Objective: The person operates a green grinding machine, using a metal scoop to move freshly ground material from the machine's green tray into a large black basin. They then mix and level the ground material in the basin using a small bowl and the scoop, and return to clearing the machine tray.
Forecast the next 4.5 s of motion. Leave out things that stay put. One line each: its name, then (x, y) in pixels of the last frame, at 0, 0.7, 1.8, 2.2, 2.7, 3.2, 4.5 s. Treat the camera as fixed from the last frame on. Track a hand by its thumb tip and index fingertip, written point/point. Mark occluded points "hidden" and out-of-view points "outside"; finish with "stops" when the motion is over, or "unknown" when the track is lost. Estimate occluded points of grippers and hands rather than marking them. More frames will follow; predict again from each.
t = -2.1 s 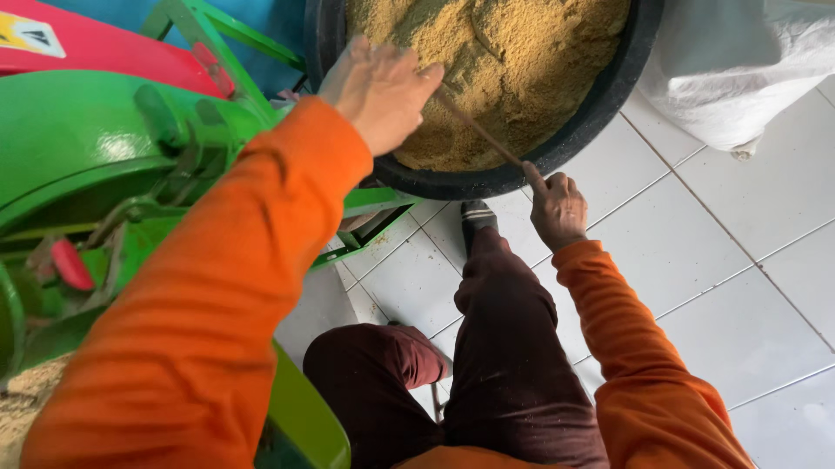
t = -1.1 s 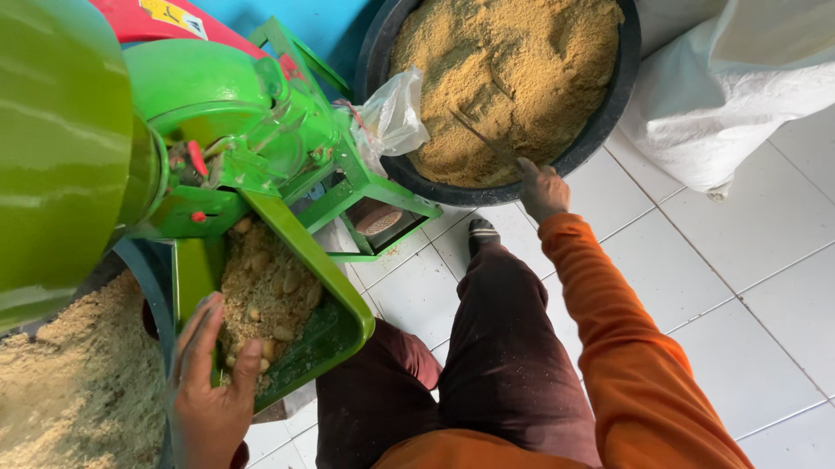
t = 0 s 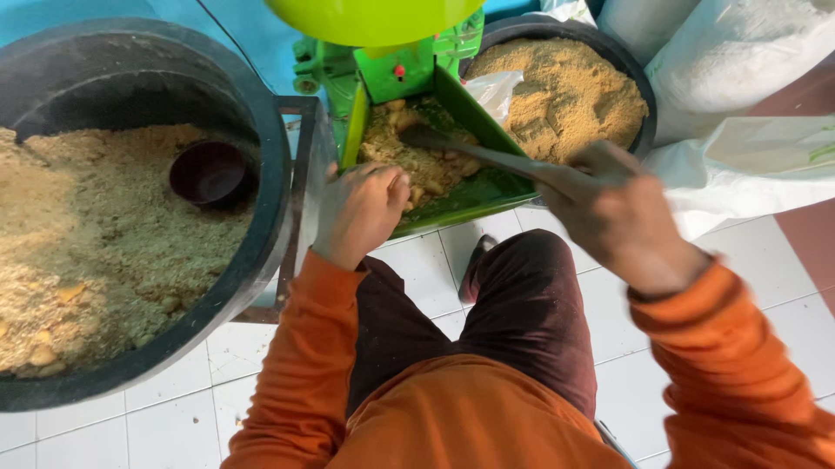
long wooden spatula: (493, 158) (445, 137) (471, 122) (477, 121) (468, 119) (534, 160) (463, 152)
left hand: (404, 179)/(400, 182) (428, 189)/(413, 182) (428, 184)/(413, 180) (427, 182)/(413, 175) (426, 186)/(417, 181) (426, 190)/(414, 185) (410, 180)/(394, 186)
right hand: (542, 189)/(532, 166) (471, 171)/(469, 154) (505, 154)/(505, 143) (529, 155)/(526, 142) (506, 142)/(498, 123) (584, 205)/(580, 187) (494, 171)/(501, 163)

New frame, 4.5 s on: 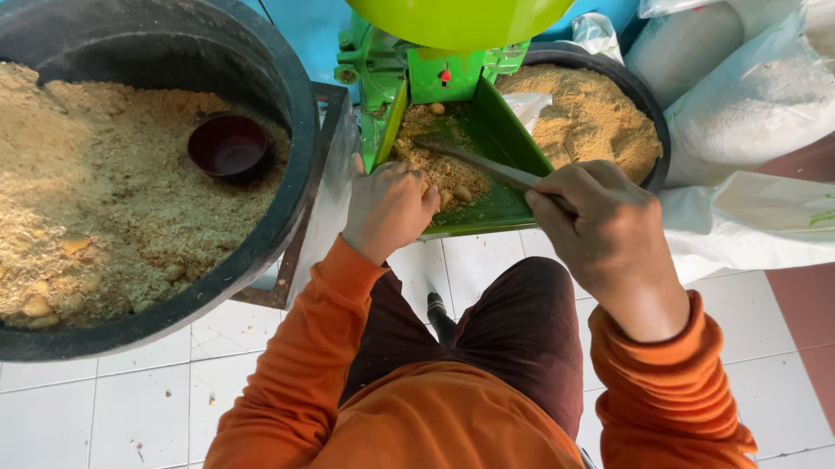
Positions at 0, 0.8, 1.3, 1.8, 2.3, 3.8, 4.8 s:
long wooden spatula: (498, 171) (530, 150) (540, 186) (491, 146) (530, 174) (531, 180) (534, 161)
left hand: (430, 188)/(412, 191) (438, 199)/(438, 176) (443, 205)/(444, 191) (439, 201)/(427, 190) (439, 193)/(416, 197) (378, 186)/(388, 194) (371, 200)/(380, 204)
right hand: (527, 194)/(535, 187) (575, 183)/(589, 183) (569, 221)/(580, 210) (509, 175)/(513, 179) (577, 209)/(582, 205) (601, 222)/(608, 216) (596, 207)/(604, 202)

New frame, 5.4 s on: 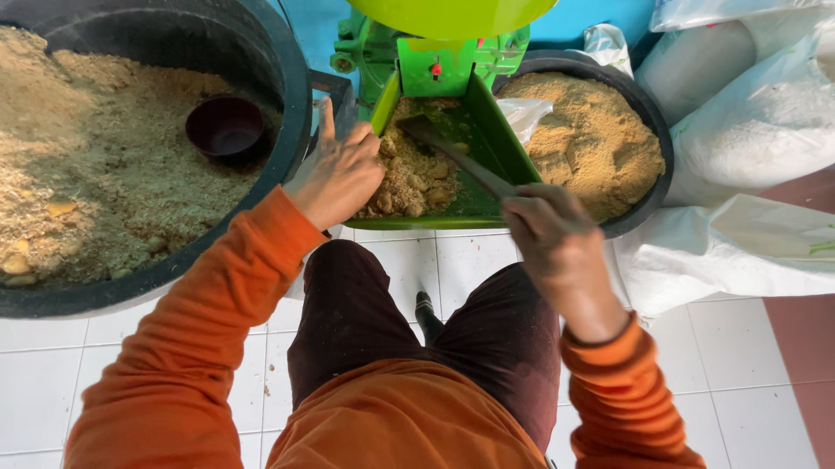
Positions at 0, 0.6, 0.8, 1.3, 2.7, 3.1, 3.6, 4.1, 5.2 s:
long wooden spatula: (475, 169) (476, 143) (501, 167) (533, 198) (542, 166) (495, 172) (465, 135) (470, 178) (593, 218)
left hand: (361, 176)/(360, 181) (364, 169)/(363, 172) (375, 163)/(372, 163) (423, 128)/(412, 104) (414, 188)/(415, 166) (434, 188)/(431, 183) (429, 191)/(421, 181) (428, 187)/(417, 187) (434, 147)/(429, 145)
right hand: (509, 211)/(515, 202) (485, 180)/(488, 171) (530, 208)/(536, 197) (570, 253)/(577, 236) (612, 221)/(639, 219) (524, 205)/(544, 209) (476, 167)/(479, 163) (509, 223)/(517, 214) (683, 283)/(698, 265)

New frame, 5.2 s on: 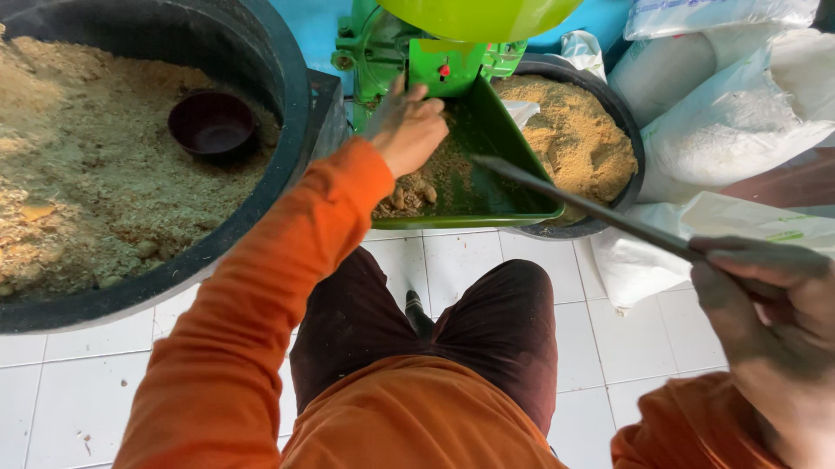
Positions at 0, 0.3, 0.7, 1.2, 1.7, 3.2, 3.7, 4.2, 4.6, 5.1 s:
long wooden spatula: (605, 214) (512, 189) (476, 140) (472, 149) (532, 184) (457, 144) (536, 185) (503, 144) (575, 192) (566, 214)
left hand: (434, 145)/(428, 144) (396, 202)/(391, 193) (376, 181)/(370, 192) (369, 187)/(366, 201) (387, 143)/(381, 150) (382, 163)/(396, 150) (393, 165)/(400, 150) (408, 170)/(409, 160) (400, 170)/(404, 179) (390, 166)/(395, 158)
right hand: (692, 273)/(707, 256) (552, 243)/(558, 234) (488, 175)/(490, 171) (496, 186)/(502, 177) (577, 221)/(589, 215) (459, 186)/(465, 183) (570, 234)/(576, 224) (531, 184)/(535, 176) (654, 250)/(666, 244) (633, 228)/(633, 214)

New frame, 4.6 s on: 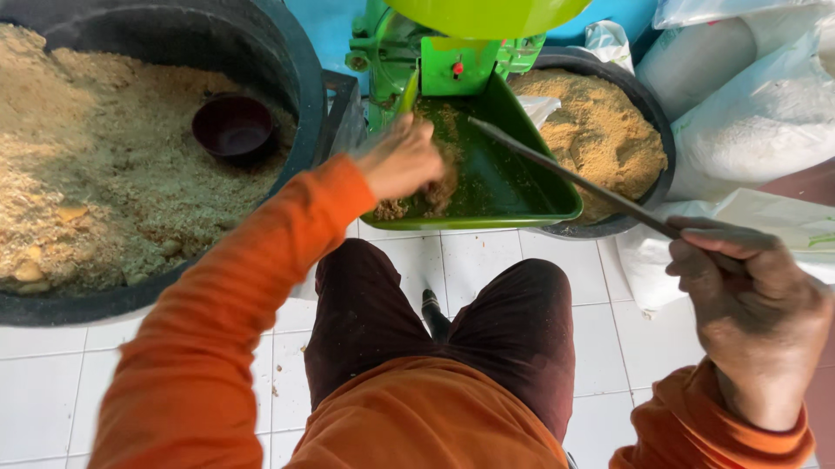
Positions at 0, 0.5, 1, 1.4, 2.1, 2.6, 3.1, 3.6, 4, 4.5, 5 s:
long wooden spatula: (595, 190) (583, 214) (509, 181) (460, 154) (521, 206) (526, 168) (519, 145) (544, 154) (520, 160) (497, 147) (479, 181)
left hand: (414, 169)/(418, 178) (401, 166)/(407, 157) (357, 179)/(361, 159) (329, 202)/(329, 184) (381, 173)/(385, 160) (427, 168)/(431, 160) (419, 167)/(411, 161) (404, 153)/(396, 158) (402, 152)/(399, 155) (401, 152)/(401, 152) (409, 115)/(415, 95)
right hand: (681, 252)/(695, 246) (657, 229)/(656, 214) (576, 171)/(600, 136) (487, 158)/(501, 143) (581, 206)/(603, 199) (573, 193)/(585, 184) (548, 187)/(557, 179) (576, 193)/(585, 187) (544, 196)/(552, 190) (511, 197)/(516, 189) (491, 227)/(503, 222)

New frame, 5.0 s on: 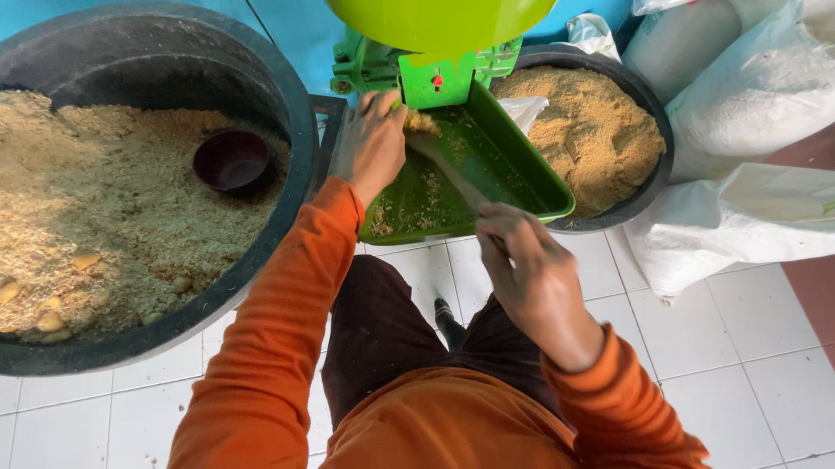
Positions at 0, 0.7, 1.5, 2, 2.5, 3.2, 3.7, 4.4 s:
long wooden spatula: (465, 190) (465, 164) (474, 141) (497, 168) (473, 150) (491, 161) (480, 147) (527, 169)
left hand: (397, 131)/(400, 111) (403, 136)/(410, 114) (428, 189)/(426, 179) (428, 185)/(424, 183) (431, 188)/(428, 184) (430, 191)/(424, 189) (426, 182)/(427, 181) (424, 176)/(432, 159)
right hand: (482, 234)/(493, 228) (479, 201)/(483, 193) (495, 178)/(493, 167) (543, 211)/(539, 195) (505, 182)/(500, 165) (540, 204)/(535, 189) (515, 180)/(510, 165) (623, 209)/(619, 195)

